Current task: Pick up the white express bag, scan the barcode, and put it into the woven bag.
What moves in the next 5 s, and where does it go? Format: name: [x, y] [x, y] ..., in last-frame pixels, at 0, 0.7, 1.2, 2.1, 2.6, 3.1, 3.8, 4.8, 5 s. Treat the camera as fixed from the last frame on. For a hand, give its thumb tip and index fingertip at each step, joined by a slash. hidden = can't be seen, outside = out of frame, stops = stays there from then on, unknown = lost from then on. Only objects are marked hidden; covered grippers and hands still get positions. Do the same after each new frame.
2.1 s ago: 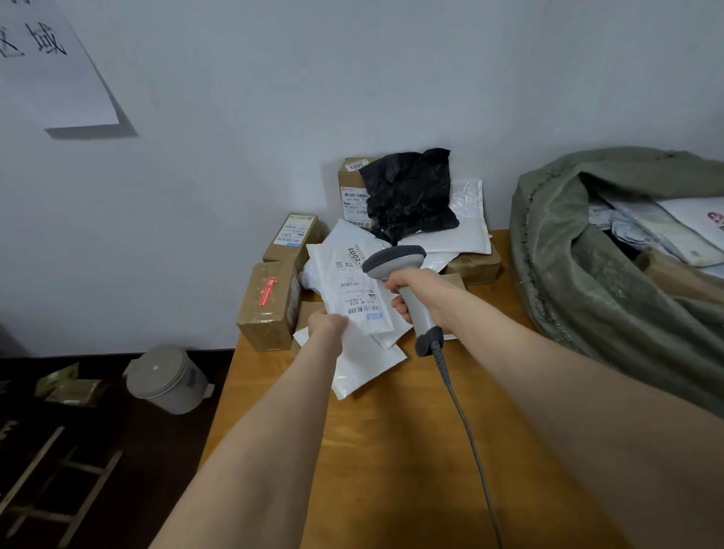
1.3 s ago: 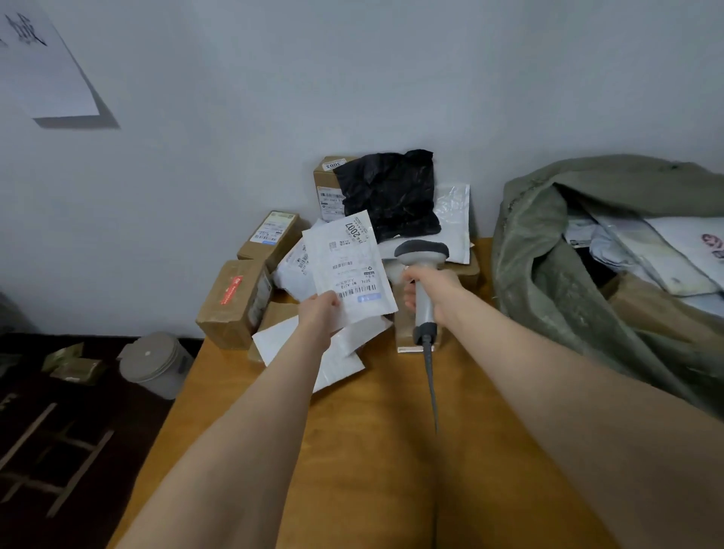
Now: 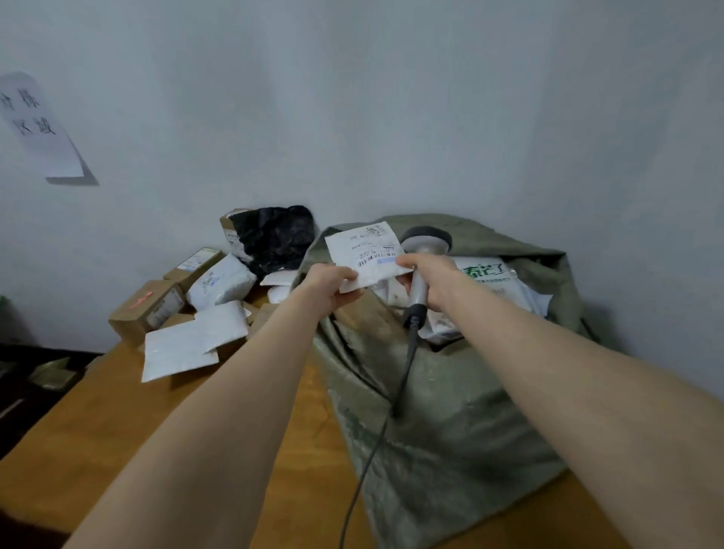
gray corded barcode scanner: [421, 272] [474, 277] [443, 269] [257, 437] [215, 379] [216, 339] [222, 323] [181, 299] [173, 298]
white express bag with blue-marked label: [368, 256] [399, 275] [392, 269] stops
small white padded express bag: [222, 324] [222, 324] [222, 324] [222, 324] [222, 324] [222, 324] [203, 313] [178, 295] [178, 298]
large green woven bag: [447, 374] [447, 374] [450, 373] [410, 320] stops
left hand: [358, 279]/[355, 274] [394, 294]/[389, 289] [351, 291]/[357, 290] [191, 446]/[187, 449] [167, 381]/[169, 381] [162, 337]/[156, 334] [200, 315]/[191, 315] [158, 310]/[162, 308] [162, 313]/[163, 310]
right hand: [392, 265]/[399, 267] [453, 271]/[460, 277] [423, 263]/[423, 266] [235, 440]/[240, 439] [197, 379]/[201, 379] [203, 337]/[205, 340] [207, 310]/[226, 319] [168, 288]/[170, 296] [161, 289]/[160, 294]

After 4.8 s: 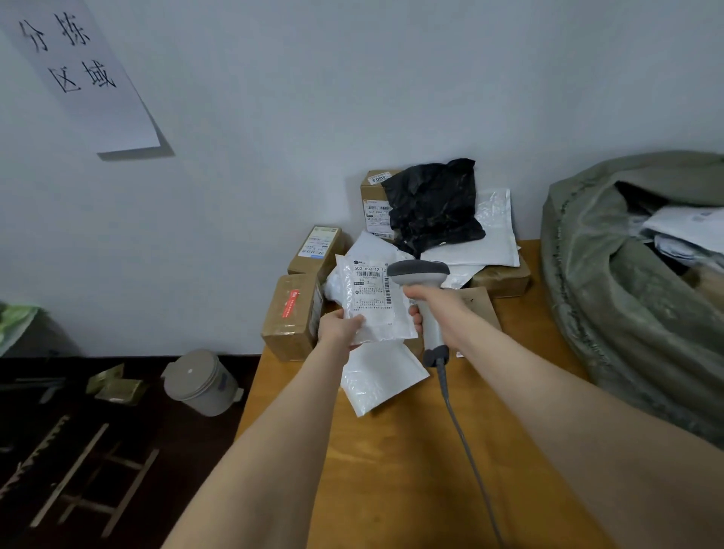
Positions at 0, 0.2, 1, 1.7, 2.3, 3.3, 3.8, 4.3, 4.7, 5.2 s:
gray corded barcode scanner: [427, 306] [420, 306] [424, 303] [422, 301] [416, 299] [467, 288] [533, 275] outside outside outside
small white padded express bag: [376, 297] [376, 299] [381, 306] [378, 306] [375, 306] [404, 287] [471, 279] [650, 265] outside outside
large green woven bag: [645, 289] [645, 289] [645, 289] [645, 289] [645, 289] [645, 289] [645, 289] [645, 289] [645, 289] [718, 339]
left hand: [362, 320]/[354, 315] [367, 324]/[356, 318] [370, 330]/[360, 324] [367, 330]/[356, 323] [365, 329]/[354, 322] [390, 313]/[385, 307] [462, 312]/[458, 309] [645, 309]/[622, 307] outside outside
right hand: [402, 292]/[405, 303] [395, 294]/[398, 303] [401, 297]/[402, 301] [397, 296]/[396, 299] [393, 295]/[393, 298] [445, 282]/[446, 287] [508, 264]/[509, 268] [715, 246]/[680, 254] outside outside

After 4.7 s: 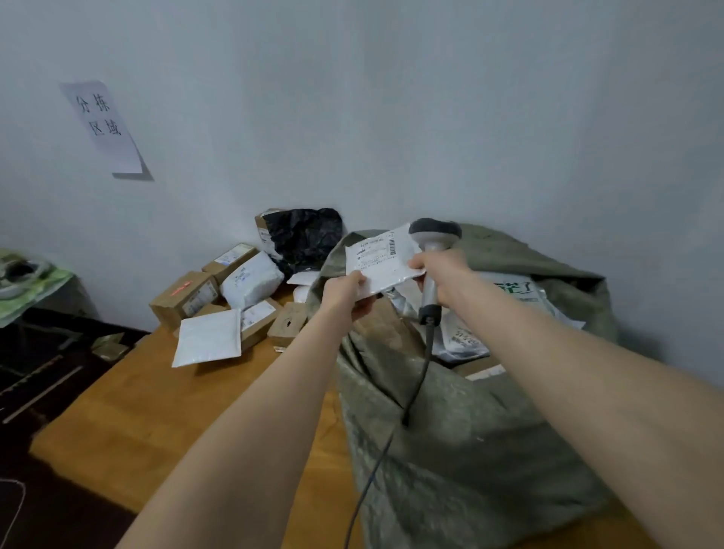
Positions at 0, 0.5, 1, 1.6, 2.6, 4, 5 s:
gray corded barcode scanner: [432, 265] [487, 292] [462, 288] [300, 348] [208, 367] [232, 310] [186, 305]
small white padded express bag: [385, 260] [419, 294] stops
white padded express bag with orange dot: [208, 337] [208, 337] [208, 337] [208, 337] [208, 337] [196, 296] [182, 288]
large green woven bag: [469, 379] [473, 379] [472, 378] [424, 329] stops
left hand: [364, 276]/[363, 282] [350, 317]/[342, 316] [359, 306]/[352, 313] [236, 374]/[231, 372] [159, 385]/[155, 387] [160, 290]/[160, 286] [164, 301]/[166, 298]
right hand: [408, 270]/[416, 265] [459, 286]/[470, 285] [440, 280]/[446, 282] [279, 348]/[279, 349] [192, 366]/[195, 367] [212, 299]/[230, 308] [171, 300]/[176, 304]

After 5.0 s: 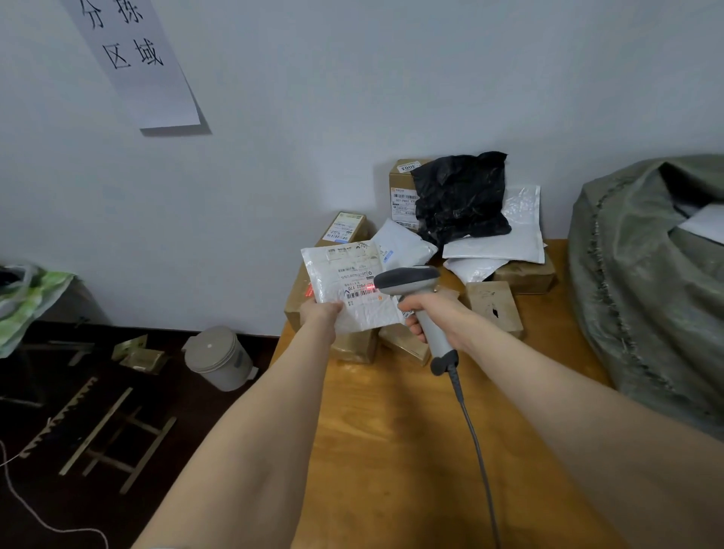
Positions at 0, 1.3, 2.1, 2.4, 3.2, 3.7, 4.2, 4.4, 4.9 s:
gray corded barcode scanner: [424, 314] [426, 311] [432, 309] [431, 309] [435, 305] [540, 270] [667, 264] outside outside
white padded express bag with orange dot: [352, 285] [356, 285] [356, 284] [357, 285] [361, 283] [421, 274] [518, 265] [607, 277] outside
left hand: [343, 307]/[334, 302] [347, 306]/[338, 303] [348, 303]/[339, 298] [347, 305]/[338, 300] [350, 301]/[341, 296] [420, 296]/[410, 291] [527, 300]/[524, 294] [628, 313]/[642, 312] outside
right hand: [398, 309]/[402, 313] [402, 306]/[404, 308] [407, 307]/[408, 306] [405, 307]/[407, 309] [410, 301]/[412, 303] [516, 265]/[521, 267] [647, 257]/[640, 256] outside outside

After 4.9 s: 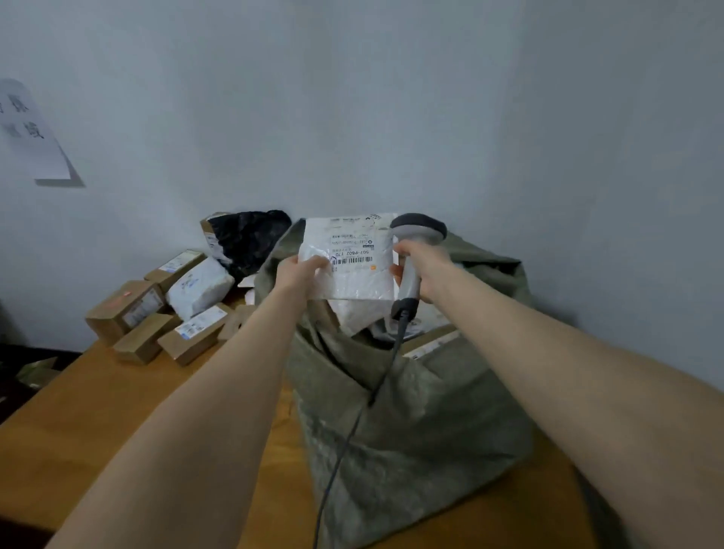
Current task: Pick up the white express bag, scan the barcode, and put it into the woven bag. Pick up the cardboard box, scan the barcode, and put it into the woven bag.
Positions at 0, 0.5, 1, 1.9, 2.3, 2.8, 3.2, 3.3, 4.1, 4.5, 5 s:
gray corded barcode scanner: [413, 260] [523, 288] [516, 253] [503, 262] [425, 267] [272, 349] [223, 424] [218, 432] [187, 362] [193, 338] [193, 345]
white padded express bag with orange dot: [350, 257] [429, 291] [423, 287] [434, 279] [434, 279] [434, 279] [434, 279] hidden hidden hidden hidden
large green woven bag: [402, 374] [400, 361] [390, 353] [379, 366] [386, 321] stops
left hand: [326, 261]/[320, 258] [411, 278]/[401, 259] [418, 290]/[408, 273] [412, 288]/[415, 285] [338, 288]/[344, 290] [209, 361]/[210, 368] [143, 447]/[142, 457] [134, 459]/[134, 469] [125, 373]/[127, 378] [150, 332]/[152, 332] [174, 338]/[176, 344]
right hand: [394, 255]/[395, 256] [498, 278]/[504, 280] [502, 249]/[503, 246] [483, 253]/[494, 249] [408, 263]/[414, 262] [251, 349]/[252, 349] [202, 426]/[204, 428] [198, 434]/[201, 435] [167, 361]/[177, 362] [177, 336]/[184, 339] [177, 337]/[198, 343]

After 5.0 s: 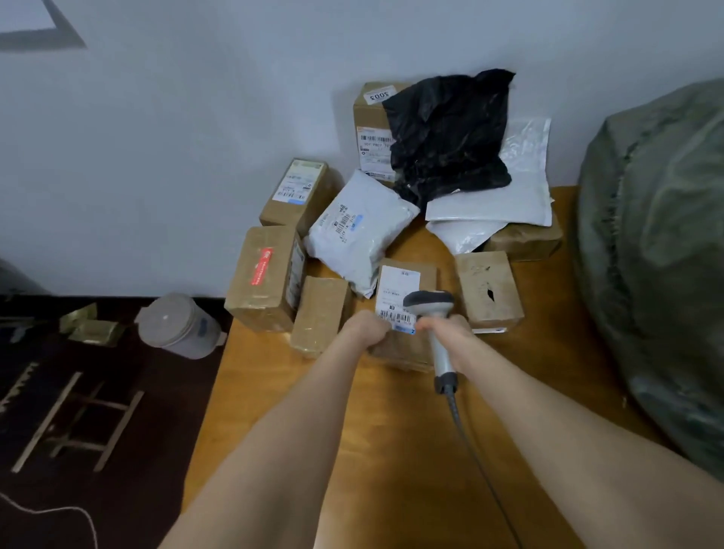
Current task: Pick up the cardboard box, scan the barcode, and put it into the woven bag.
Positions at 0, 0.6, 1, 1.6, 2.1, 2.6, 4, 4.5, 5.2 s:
gray corded barcode scanner: [437, 335] [440, 309] [405, 319] [396, 315] [425, 288] [501, 261] outside outside outside
flat cardboard box with white and blue label: [404, 312] [370, 276] [325, 262] [320, 268] [325, 249] [397, 233] outside outside outside
large green woven bag: [658, 266] [658, 266] [658, 266] [658, 266] [658, 266] [658, 266] [658, 266] [682, 301] [683, 296]
left hand: [386, 321]/[379, 326] [356, 316]/[343, 307] [324, 315]/[314, 301] [321, 316]/[312, 304] [319, 293]/[316, 287] [380, 274]/[378, 271] outside outside outside
right hand: [411, 328]/[431, 328] [409, 307]/[416, 304] [374, 312]/[378, 315] [364, 315]/[366, 314] [392, 284]/[391, 283] [467, 247]/[479, 248] outside outside outside

